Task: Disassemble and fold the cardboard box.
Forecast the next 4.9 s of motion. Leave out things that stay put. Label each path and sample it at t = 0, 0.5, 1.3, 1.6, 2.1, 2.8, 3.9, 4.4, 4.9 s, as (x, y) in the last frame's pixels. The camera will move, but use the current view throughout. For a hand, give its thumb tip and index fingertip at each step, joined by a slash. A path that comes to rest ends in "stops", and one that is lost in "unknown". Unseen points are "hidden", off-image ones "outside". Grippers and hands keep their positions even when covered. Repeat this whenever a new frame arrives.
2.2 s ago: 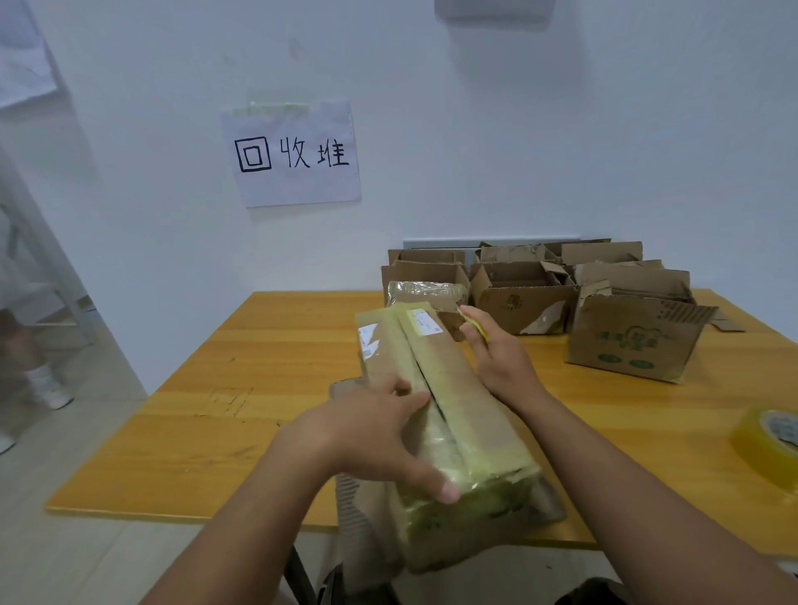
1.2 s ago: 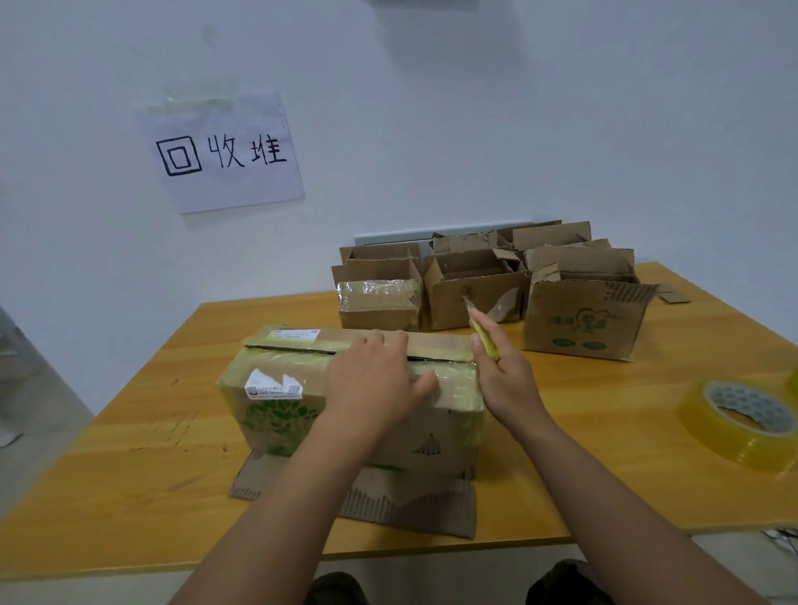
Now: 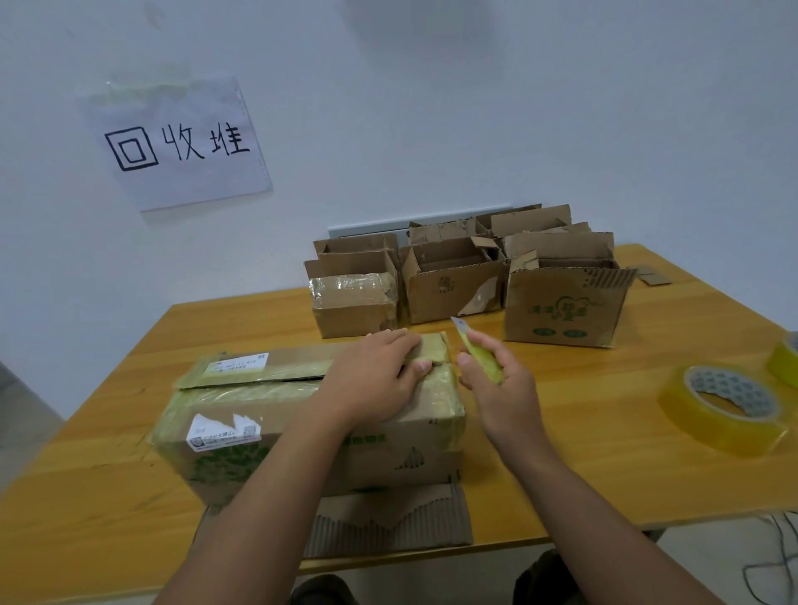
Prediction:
long cardboard box with green print and yellow tape: (318, 430) (310, 428) (304, 425) (305, 422) (303, 423) (301, 423) (303, 414) (306, 411) (310, 411)
yellow utility knife: (479, 352) (475, 352) (474, 367) (496, 363) (476, 350) (474, 326) (483, 339) (486, 336) (480, 350)
left hand: (427, 359)/(422, 335) (385, 354)/(400, 332) (400, 356)/(412, 323) (412, 354)/(419, 329) (417, 344)/(418, 331) (416, 334)/(415, 336) (403, 347)/(391, 300) (433, 377)/(417, 344) (455, 414)/(422, 354)
right hand: (467, 354)/(466, 334) (465, 348)/(458, 355) (472, 358)/(463, 364) (499, 359)/(491, 358) (477, 346)/(472, 340) (475, 324)/(474, 326) (488, 321)/(474, 354) (489, 325)/(472, 341) (486, 340)/(471, 356)

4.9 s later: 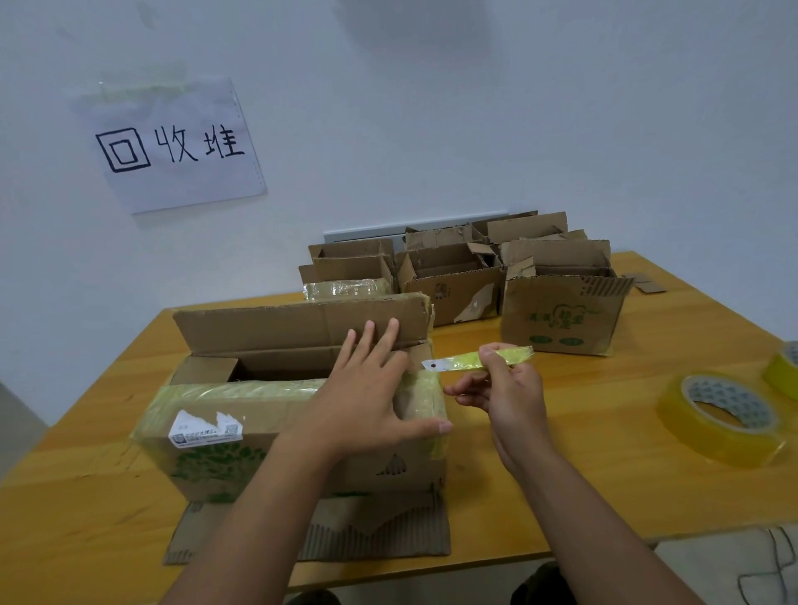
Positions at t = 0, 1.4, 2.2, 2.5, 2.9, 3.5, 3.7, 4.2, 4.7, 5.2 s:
long cardboard box with green print and yellow tape: (302, 422) (301, 415) (297, 420) (292, 419) (306, 420) (276, 364) (270, 376) (256, 390) (225, 366) (206, 431)
yellow utility knife: (476, 359) (482, 367) (465, 441) stops
left hand: (451, 426)/(417, 363) (449, 420)/(416, 342) (445, 418)/(419, 340) (432, 415)/(412, 341) (279, 344)/(258, 344) (141, 346)/(86, 304) (158, 400)/(90, 327) (176, 437)/(110, 378) (113, 412)/(58, 392) outside/(41, 473)
right hand: (483, 348)/(468, 365) (484, 362)/(465, 354) (454, 374)/(446, 362) (414, 337)/(414, 349) (416, 349)/(412, 374) (397, 355)/(385, 294) (374, 390)/(394, 295) (348, 360)/(411, 291) (366, 341)/(337, 329) (348, 424)/(322, 370)

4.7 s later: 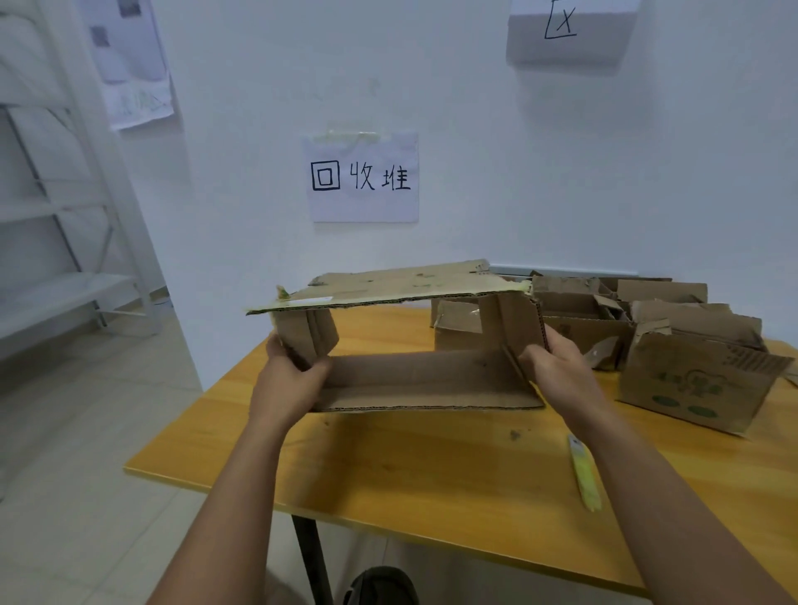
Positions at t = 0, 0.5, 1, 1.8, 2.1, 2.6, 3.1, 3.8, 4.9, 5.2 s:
long cardboard box with green print and yellow tape: (405, 343) (375, 390) (371, 419) (379, 422) (367, 424) (371, 421) (346, 391) (324, 354) (306, 351) (313, 353)
left hand: (322, 356)/(288, 334) (231, 394)/(264, 387) (389, 406)/(368, 379) (362, 417)/(347, 392) (371, 424)/(344, 403) (371, 429)/(323, 399) (323, 387)/(288, 351) (329, 364)/(317, 353) (363, 357)/(360, 336) (434, 368)/(426, 339)
right hand: (519, 350)/(500, 334) (481, 419)/(468, 368) (448, 462)/(435, 428) (393, 446)/(412, 425) (396, 426)/(404, 409) (409, 414)/(437, 404) (383, 379)/(390, 367) (351, 357)/(375, 342) (419, 375)/(414, 355) (494, 378)/(495, 349)

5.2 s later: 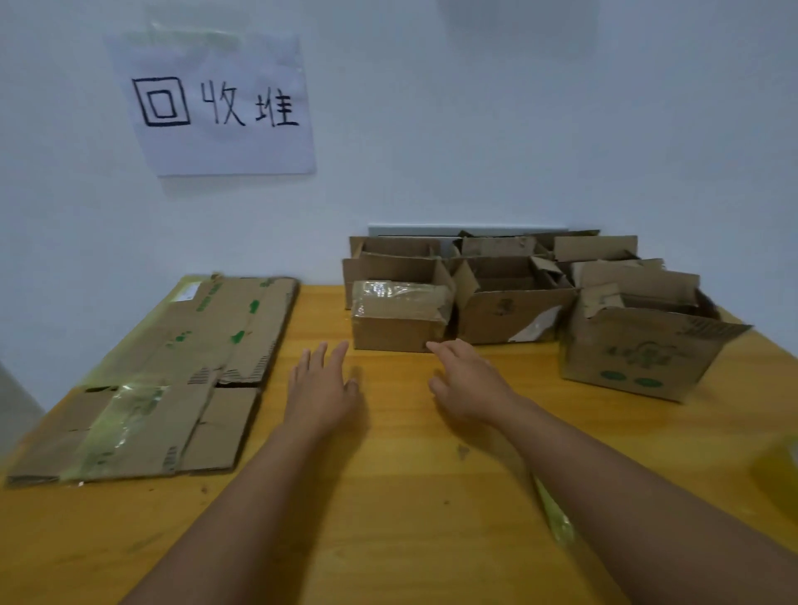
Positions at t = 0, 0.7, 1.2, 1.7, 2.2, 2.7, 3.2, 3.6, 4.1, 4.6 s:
yellow utility knife: (554, 511) (554, 511) (554, 511) (554, 511) (542, 479) (542, 382) (498, 340) (496, 316) (504, 329) (557, 343)
small cardboard box with clear tape: (400, 316) (403, 317) (420, 366) (426, 406) (433, 409) (446, 359) (432, 408) (446, 403) (439, 400) (460, 420)
left hand: (354, 373)/(340, 334) (389, 346)/(348, 310) (415, 419)/(363, 348) (395, 430)/(363, 388) (444, 406)/(426, 349) (433, 355)/(395, 303) (423, 401)/(359, 350) (429, 394)/(379, 341) (431, 403)/(364, 330) (443, 409)/(392, 344)
right hand: (430, 378)/(429, 338) (432, 361)/(439, 327) (458, 393)/(457, 332) (490, 406)/(495, 351) (530, 488)/(535, 468) (533, 395)/(526, 370) (445, 390)/(476, 320) (456, 388)/(493, 305) (476, 380)/(495, 309) (493, 381)/(527, 334)

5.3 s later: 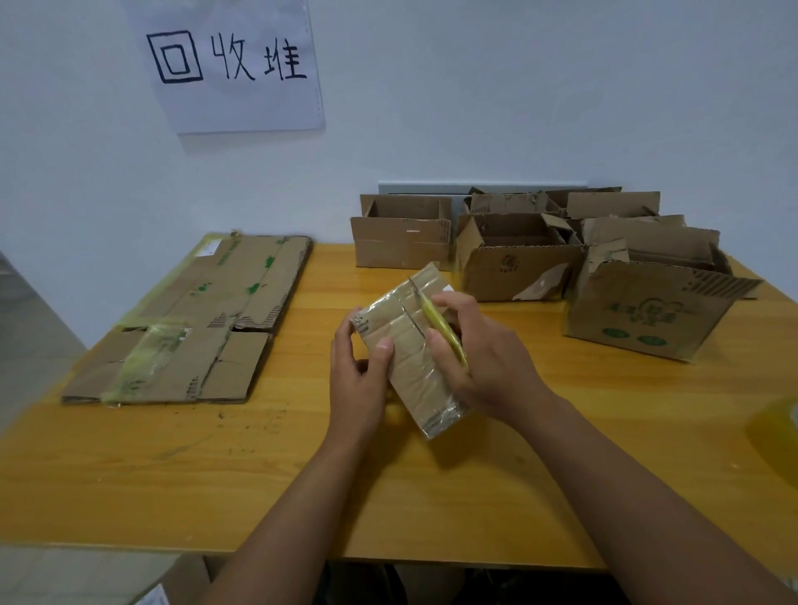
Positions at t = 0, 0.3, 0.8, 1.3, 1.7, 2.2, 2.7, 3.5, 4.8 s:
yellow utility knife: (439, 324) (429, 316) (423, 311) (423, 308) (416, 313) (422, 316) (445, 332) (452, 324) (464, 343)
small cardboard box with clear tape: (418, 349) (409, 351) (415, 348) (417, 347) (413, 347) (415, 347) (412, 345) (414, 335) (408, 329)
left hand: (390, 339)/(364, 307) (379, 345)/(353, 314) (392, 355)/(350, 315) (394, 354)/(356, 316) (390, 352)/(359, 318) (388, 350)/(357, 319) (381, 342)/(349, 315) (418, 366)/(383, 318) (412, 360)/(373, 314)
right hand: (429, 330)/(431, 297) (421, 323)/(418, 301) (421, 315)/(418, 308) (420, 313)/(414, 308) (420, 319)/(418, 312) (416, 321)/(416, 316) (440, 339)/(439, 335) (444, 328)/(438, 316) (451, 347)/(448, 340)

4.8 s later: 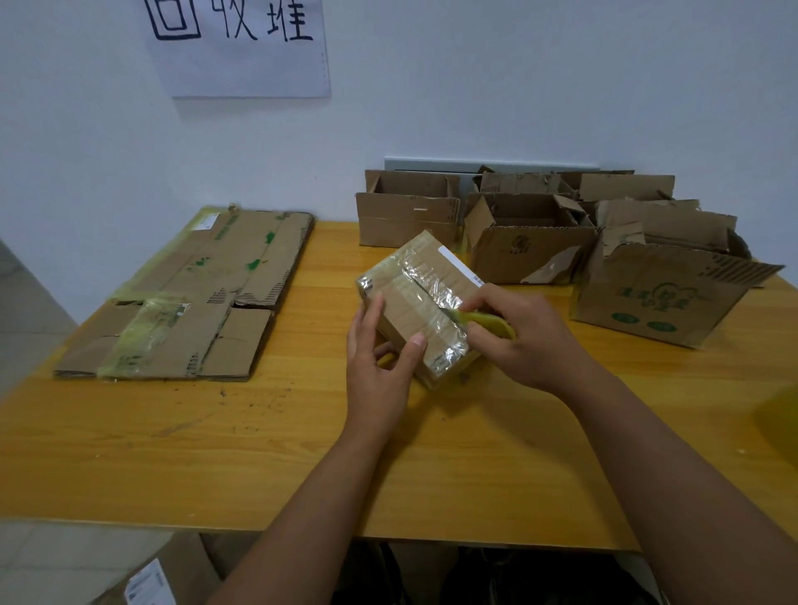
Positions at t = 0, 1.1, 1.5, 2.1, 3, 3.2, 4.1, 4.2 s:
yellow utility knife: (481, 322) (482, 323) (497, 328) (493, 286) (476, 291) (483, 291) (510, 311) (511, 319)
small cardboard box with clear tape: (421, 307) (418, 296) (422, 295) (411, 288) (408, 305) (428, 344) (431, 351) (432, 357)
left hand: (426, 339)/(384, 291) (438, 362)/(417, 310) (436, 357)/(414, 307) (419, 342)/(410, 313) (427, 353)/(394, 312) (407, 343)/(365, 289) (446, 332)/(443, 297) (451, 336)/(446, 299)
right hand: (466, 327)/(462, 319) (473, 327)/(459, 309) (494, 332)/(477, 322) (477, 296)/(471, 265) (441, 311)/(460, 259) (447, 327)/(456, 263) (464, 333)/(498, 292) (465, 337)/(498, 295)

